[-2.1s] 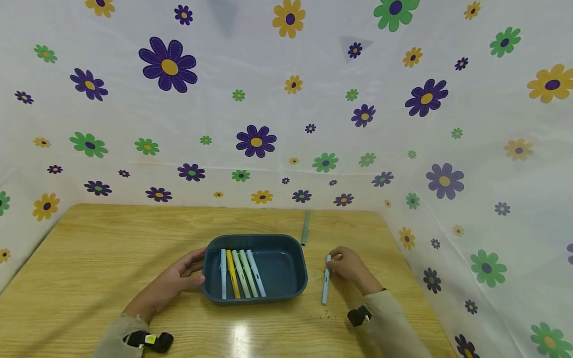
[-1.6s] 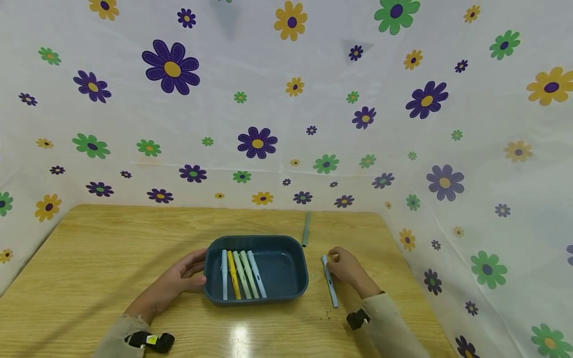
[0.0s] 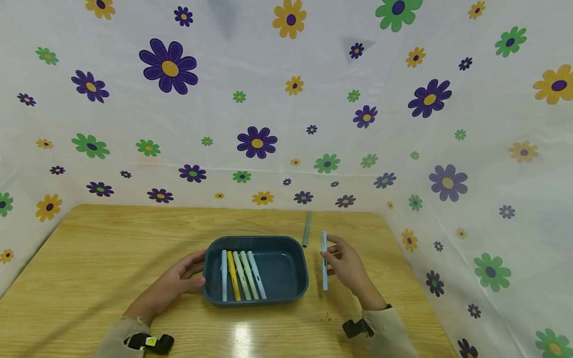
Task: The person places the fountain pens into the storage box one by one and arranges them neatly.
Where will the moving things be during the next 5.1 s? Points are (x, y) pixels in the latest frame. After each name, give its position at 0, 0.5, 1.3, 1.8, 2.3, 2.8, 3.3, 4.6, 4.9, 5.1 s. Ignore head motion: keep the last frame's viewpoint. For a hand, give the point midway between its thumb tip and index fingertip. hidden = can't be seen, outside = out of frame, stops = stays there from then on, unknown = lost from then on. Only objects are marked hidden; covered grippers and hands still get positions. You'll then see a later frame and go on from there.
light blue fountain pen: (324, 261) (323, 257) (312, 259) (302, 258) (278, 265) (267, 271) (263, 274) stops
right hand: (324, 241) (322, 240) (313, 239) (303, 238) (278, 246) (267, 255) (263, 261) (314, 234) (315, 235) (311, 232)

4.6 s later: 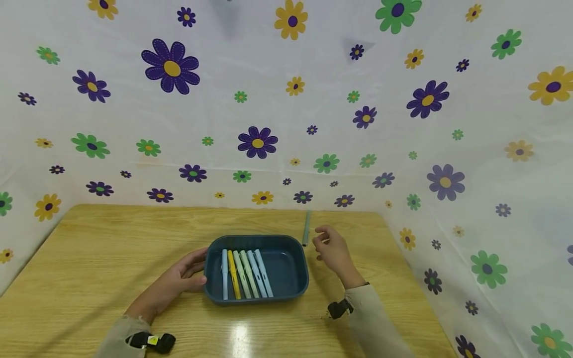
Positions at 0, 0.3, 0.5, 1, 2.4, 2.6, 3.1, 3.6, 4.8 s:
gray-green fountain pen: (306, 228) (306, 228) (306, 228) (304, 228) (326, 266) (324, 267) (321, 280) (326, 287) (326, 270)
right hand: (314, 233) (315, 234) (310, 231) (305, 232) (340, 245) (340, 249) (329, 255) (323, 255) (322, 254)

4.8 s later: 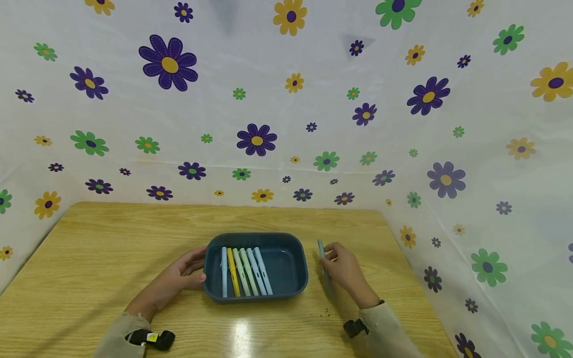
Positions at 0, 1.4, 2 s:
gray-green fountain pen: (325, 268) (303, 250) (292, 252)
right hand: (321, 252) (303, 234) (291, 235)

